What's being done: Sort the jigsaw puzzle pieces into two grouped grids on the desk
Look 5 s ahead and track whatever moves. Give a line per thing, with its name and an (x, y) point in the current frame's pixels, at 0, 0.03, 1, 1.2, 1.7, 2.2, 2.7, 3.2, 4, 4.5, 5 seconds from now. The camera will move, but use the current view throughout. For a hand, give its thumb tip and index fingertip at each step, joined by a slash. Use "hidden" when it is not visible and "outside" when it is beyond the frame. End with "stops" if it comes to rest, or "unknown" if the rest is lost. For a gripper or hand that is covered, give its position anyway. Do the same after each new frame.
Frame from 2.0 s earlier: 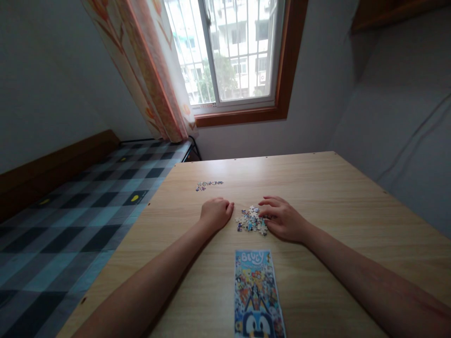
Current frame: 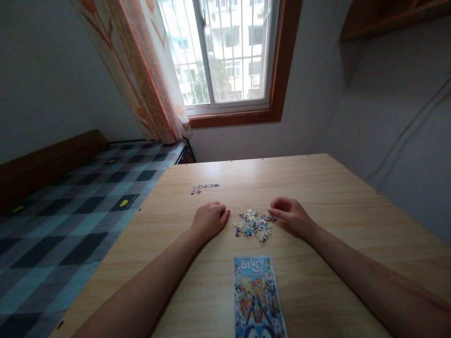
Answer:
teal jigsaw piece: (272, 209) (271, 209) (273, 204) (272, 205) (272, 205) (269, 203) (266, 202) (264, 201) (269, 204) (230, 202) (206, 193)
left hand: (228, 211)/(223, 220) (228, 211)/(223, 220) (228, 211)/(222, 220) (228, 211)/(222, 220) (230, 213)/(227, 217) (234, 217)/(238, 216) (233, 216)/(237, 215) (233, 216)/(238, 214) (199, 189)/(203, 188) (158, 192)/(161, 189) (161, 191)/(166, 189)
right hand: (268, 211)/(273, 213) (269, 210)/(273, 212) (274, 201)/(273, 203) (280, 199)/(277, 199) (279, 206)/(272, 206) (281, 207)/(269, 203) (278, 209)/(265, 202) (274, 209)/(265, 201) (271, 206)/(269, 207) (233, 202)/(230, 204) (208, 193)/(207, 194)

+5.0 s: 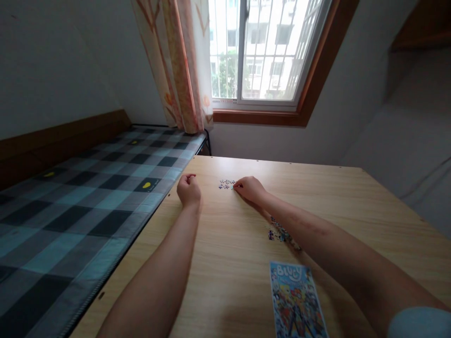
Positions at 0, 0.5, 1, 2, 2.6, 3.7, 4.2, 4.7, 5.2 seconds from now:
purple jigsaw piece: (271, 236) (271, 236) (271, 236) (271, 236) (271, 236) (271, 236) (266, 230) (251, 219) (243, 203)
dark multicolored jigsaw piece: hidden hidden hidden hidden (273, 218) (269, 220) (262, 210) stops
left hand: (192, 178)/(195, 177) (194, 178)/(198, 177) (195, 178)/(198, 177) (205, 178)/(208, 176) (267, 219)/(275, 217) (265, 224)/(268, 226) (264, 233)/(254, 225) (252, 222)/(250, 221) (240, 193)/(239, 197)
right hand: (236, 187)/(233, 188) (234, 188)/(233, 187) (234, 187)/(233, 187) (276, 183)/(272, 183) (316, 206)/(311, 208) stops

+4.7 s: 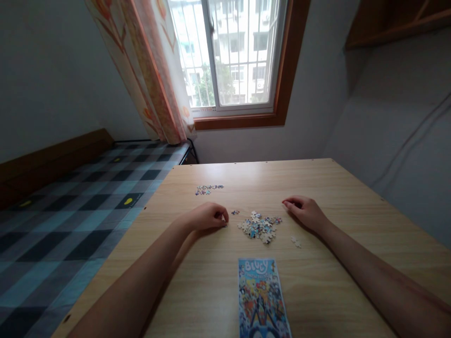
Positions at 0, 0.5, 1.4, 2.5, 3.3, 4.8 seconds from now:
purple jigsaw piece: (225, 223) (218, 208) hidden (213, 194) stops
left hand: (225, 226)/(225, 225) (214, 198)/(215, 203) (219, 206)/(216, 209) (218, 202)/(215, 198) stops

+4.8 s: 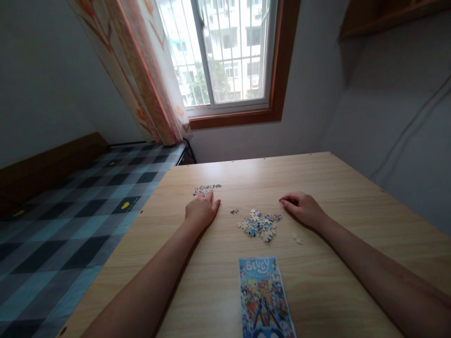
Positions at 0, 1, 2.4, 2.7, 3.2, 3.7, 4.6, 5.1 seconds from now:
left hand: (218, 200)/(212, 195) (230, 213)/(233, 212) (230, 215)/(231, 216) stops
right hand: (283, 202)/(280, 204) (280, 208)/(271, 211) (294, 206)/(284, 202) (288, 209)/(282, 211) (280, 216)/(279, 216) (282, 209)/(278, 207) (269, 242)/(267, 238) (273, 227)/(271, 230)

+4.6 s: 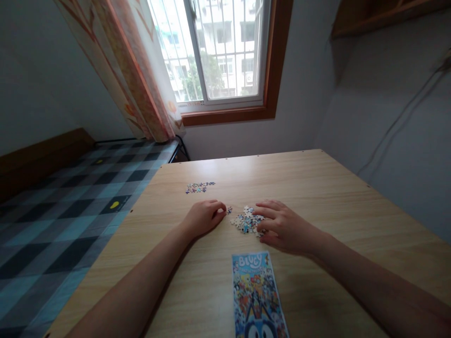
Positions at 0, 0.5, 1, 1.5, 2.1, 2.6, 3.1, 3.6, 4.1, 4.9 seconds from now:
dark multicolored jigsaw piece: (229, 209) (229, 209) (229, 209) (229, 209) (232, 217) (236, 218) hidden hidden hidden hidden
left hand: (223, 213)/(225, 214) (223, 212)/(224, 214) (223, 212)/(225, 213) (224, 212)/(226, 212) (226, 217)/(235, 216) (230, 220)/(236, 214) (232, 221)/(236, 213) (236, 218)/(236, 217) (242, 226)/(245, 224) (215, 204)/(211, 209)
right hand: (261, 238)/(260, 234) (266, 224)/(263, 227) (273, 212)/(272, 212) (266, 235)/(264, 233) (267, 232)/(263, 234) (266, 232)/(264, 230) (257, 231)/(253, 229) (258, 223)/(253, 218) (258, 229)/(252, 220) (270, 209)/(268, 212)

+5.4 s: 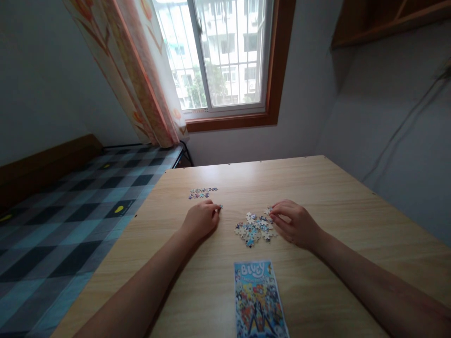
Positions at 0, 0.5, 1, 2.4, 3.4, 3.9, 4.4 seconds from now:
blue-gray multicolored jigsaw piece: (220, 207) (219, 202) (215, 197) stops
left hand: (218, 212)/(220, 212) (222, 214)/(219, 205) (218, 205)/(214, 198) (219, 204)/(213, 196) (220, 211)/(215, 217) (211, 203)/(207, 197) (212, 203)/(208, 196)

